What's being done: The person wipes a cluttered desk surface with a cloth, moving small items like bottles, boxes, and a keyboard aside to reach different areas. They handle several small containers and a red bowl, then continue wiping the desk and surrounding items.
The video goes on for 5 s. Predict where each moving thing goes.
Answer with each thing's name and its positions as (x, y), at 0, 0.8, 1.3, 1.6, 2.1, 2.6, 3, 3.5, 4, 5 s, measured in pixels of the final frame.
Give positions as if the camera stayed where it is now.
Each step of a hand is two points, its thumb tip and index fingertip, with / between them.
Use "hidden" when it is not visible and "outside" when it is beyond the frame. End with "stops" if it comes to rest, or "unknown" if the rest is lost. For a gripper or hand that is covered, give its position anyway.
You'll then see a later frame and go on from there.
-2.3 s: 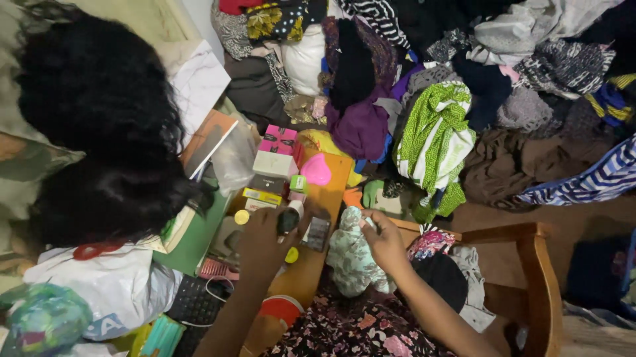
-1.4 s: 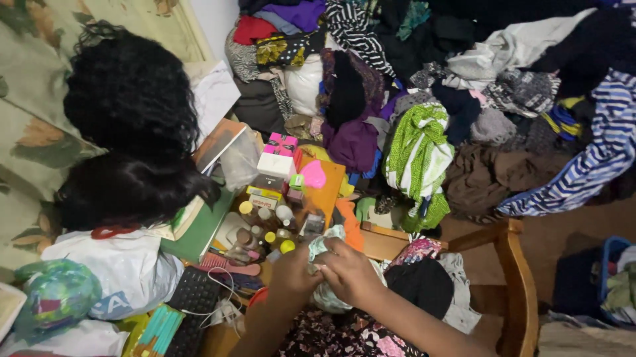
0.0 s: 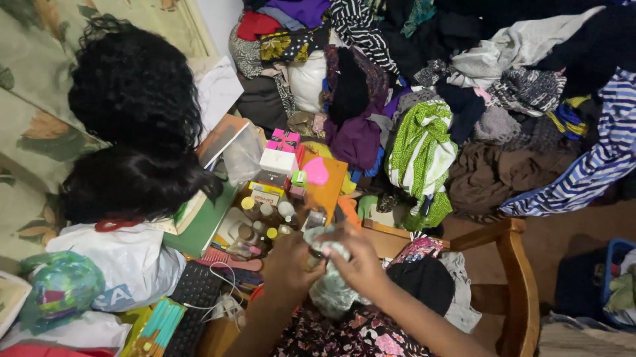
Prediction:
pale green patterned cloth: (333, 280) (331, 277) (338, 278) (336, 276) (347, 260) (350, 244) (353, 234) (351, 223) (346, 217) (349, 234)
small bottle with black cap: (316, 254) (313, 251) (309, 260) (314, 250) (286, 223) (305, 206) (308, 206) (309, 210) hidden hidden
slim pale pink box: (296, 191) (296, 191) (296, 191) (296, 191) (296, 191) (296, 191) (296, 191) (296, 191) (296, 191) (325, 209)
left hand: (325, 263)/(314, 244) (320, 260)/(309, 232) (321, 267)/(316, 240) (323, 263)/(310, 233) (292, 232)/(281, 213) (311, 214)/(302, 197) (313, 214)/(304, 198) (310, 214)/(306, 202) (311, 216)/(302, 196) (328, 217)/(325, 200)
right hand: (327, 246)/(325, 237) (327, 250)/(326, 236) (318, 259)/(317, 252) (335, 244)/(335, 236) (348, 229)/(353, 224) (352, 218)/(356, 213) (351, 205)/(354, 201) (318, 196)/(320, 191) (311, 198)/(313, 186) (340, 214)/(340, 198)

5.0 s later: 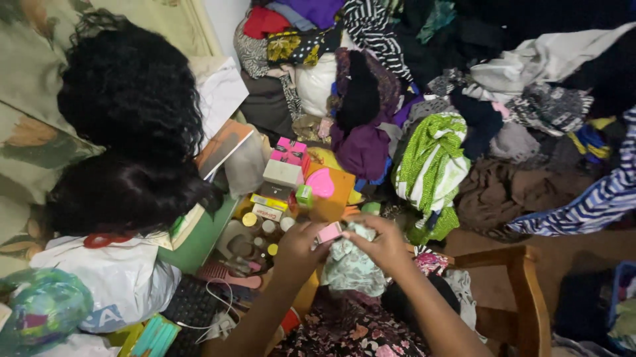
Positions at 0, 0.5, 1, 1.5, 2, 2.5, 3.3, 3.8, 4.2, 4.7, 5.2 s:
pale green patterned cloth: (353, 263) (339, 291) (337, 297) (352, 294) (347, 305) (347, 292) (353, 290) (357, 258) (358, 245) (354, 236) (351, 231)
slim pale pink box: (328, 234) (329, 261) (326, 250) (330, 247) (329, 257) (321, 261) (322, 263) (300, 209) (301, 207) (304, 214) (301, 213)
left hand: (331, 243)/(329, 225) (336, 268)/(327, 257) (327, 260)/(320, 246) (308, 257)/(303, 234) (316, 273)/(321, 247) (322, 270)/(319, 251) (309, 271)/(310, 252) (297, 216)/(295, 201) (300, 212)/(301, 201) (304, 214)/(309, 208) (297, 214)/(300, 211)
right hand: (344, 240)/(344, 222) (347, 270)/(340, 258) (351, 264)/(351, 253) (369, 243)/(359, 230) (342, 264)/(341, 251) (351, 260)/(350, 244) (347, 254)/(339, 250) (359, 225)/(356, 221) (359, 211)/(357, 209) (319, 205)/(320, 189) (308, 204)/(315, 191)

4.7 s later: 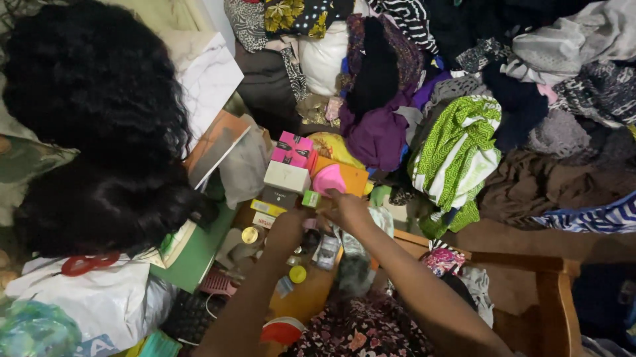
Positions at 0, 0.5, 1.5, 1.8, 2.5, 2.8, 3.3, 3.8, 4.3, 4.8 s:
pale green patterned cloth: (363, 248) (359, 241) (371, 302) (365, 340) (364, 311) (368, 331) (363, 335) (365, 335) (359, 333) (359, 332)
slim pale pink box: (309, 222) (305, 223) (296, 227) stops
lime green box: (311, 199) (313, 197) (341, 261) (341, 271) (343, 261) (348, 269) (347, 275) (353, 282) (345, 284) (336, 280)
left hand: (308, 222)/(314, 214) (301, 219)/(305, 215) (345, 274)/(341, 240) (345, 283)/(340, 249) (327, 281)/(316, 243) (335, 291)/(324, 248) (308, 277)/(313, 246) (324, 293)/(317, 251) (314, 291)/(311, 256) (311, 284)/(298, 246)
right hand: (325, 212)/(327, 193) (313, 209)/(322, 194) (370, 264)/(373, 236) (360, 288)/(357, 267) (386, 258)/(370, 257) (374, 271)/(366, 260) (354, 301)/(368, 269) (355, 301)/(368, 269) (353, 299)/(365, 265) (350, 295)/(362, 260)

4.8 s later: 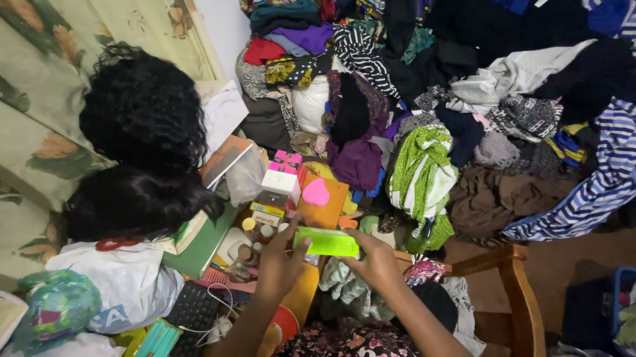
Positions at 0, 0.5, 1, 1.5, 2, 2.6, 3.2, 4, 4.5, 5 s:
pale green patterned cloth: (350, 288) (356, 279) (355, 276) (362, 253) (355, 244) (355, 236) (356, 249) (369, 264) (337, 305) (332, 345)
lime green box: (327, 242) (320, 256) (313, 221) (309, 207) (311, 209) (314, 211) (305, 201) stops
left hand: (306, 240)/(295, 213) (318, 262)/(318, 239) (301, 219)/(301, 195) (310, 201)/(305, 185) (316, 211)/(306, 202) (309, 205)/(307, 199) (317, 211)/(309, 196) (295, 257)/(289, 241) (337, 324)/(328, 297) (323, 338)/(325, 316)
right hand: (340, 257)/(347, 228) (331, 256)/(326, 240) (364, 246)/(360, 241) (376, 234)/(374, 230) (347, 216)/(344, 213) (326, 226)/(319, 214) (350, 228)/(340, 224) (388, 251)/(372, 237) (371, 292)/(363, 288) (344, 354)/(337, 319)

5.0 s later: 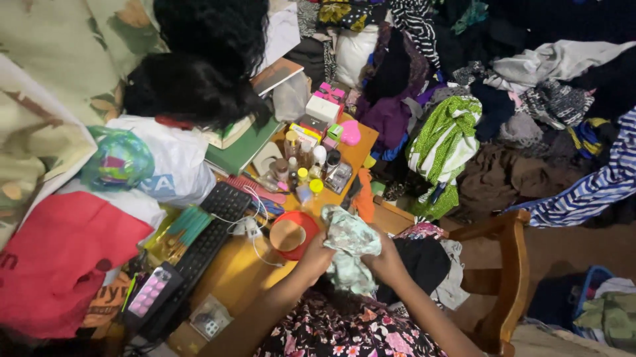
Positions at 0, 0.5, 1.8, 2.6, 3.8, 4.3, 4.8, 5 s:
pale green patterned cloth: (350, 248) (351, 252) (332, 236) (312, 295) (238, 333) (246, 332) (241, 324) (226, 315)
round red bowl: (294, 235) (299, 237) (299, 238) (273, 239) stops
left hand: (343, 241)/(346, 227) (292, 250)/(279, 244) (287, 249)/(288, 252) (264, 295)/(264, 296) outside/(215, 356) (223, 356)/(207, 343) (223, 345)/(204, 332) (218, 352)/(202, 338)
right hand: (361, 255)/(361, 225) (366, 248)/(362, 221) (341, 239)/(337, 228) (318, 283)/(296, 270) (245, 312)/(222, 308) (252, 310)/(233, 309) (247, 304)/(228, 297) (225, 290)/(212, 283)

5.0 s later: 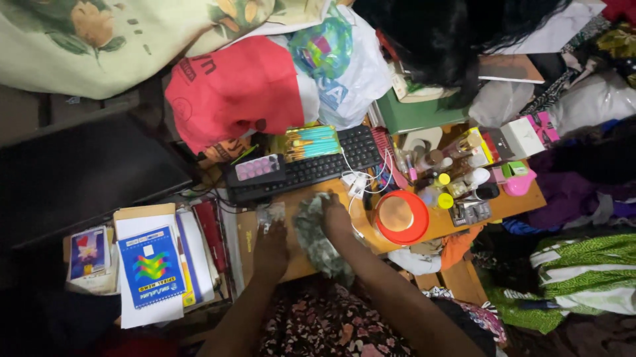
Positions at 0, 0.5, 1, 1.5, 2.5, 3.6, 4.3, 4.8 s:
pale green patterned cloth: (318, 233) (327, 269) (351, 273) (329, 279) (317, 198) (280, 201) stops
black case with pink-dotted pack on top: (256, 170) (256, 170) (256, 170) (256, 170) (264, 161) (240, 193) (151, 244) (137, 262)
left hand: (286, 247)/(284, 227) (287, 250)/(285, 227) (333, 307)/(338, 267) (319, 259)/(333, 256) (256, 166)/(253, 146) (241, 217)/(223, 176) (177, 253)/(134, 244) (257, 207)/(210, 176)
right hand: (328, 213)/(324, 199) (326, 257)/(323, 246) (363, 266)/(356, 230) (331, 307)/(349, 252) (328, 212)/(330, 181) (256, 212)/(227, 167) (237, 238)/(212, 204) (293, 162)/(290, 133)

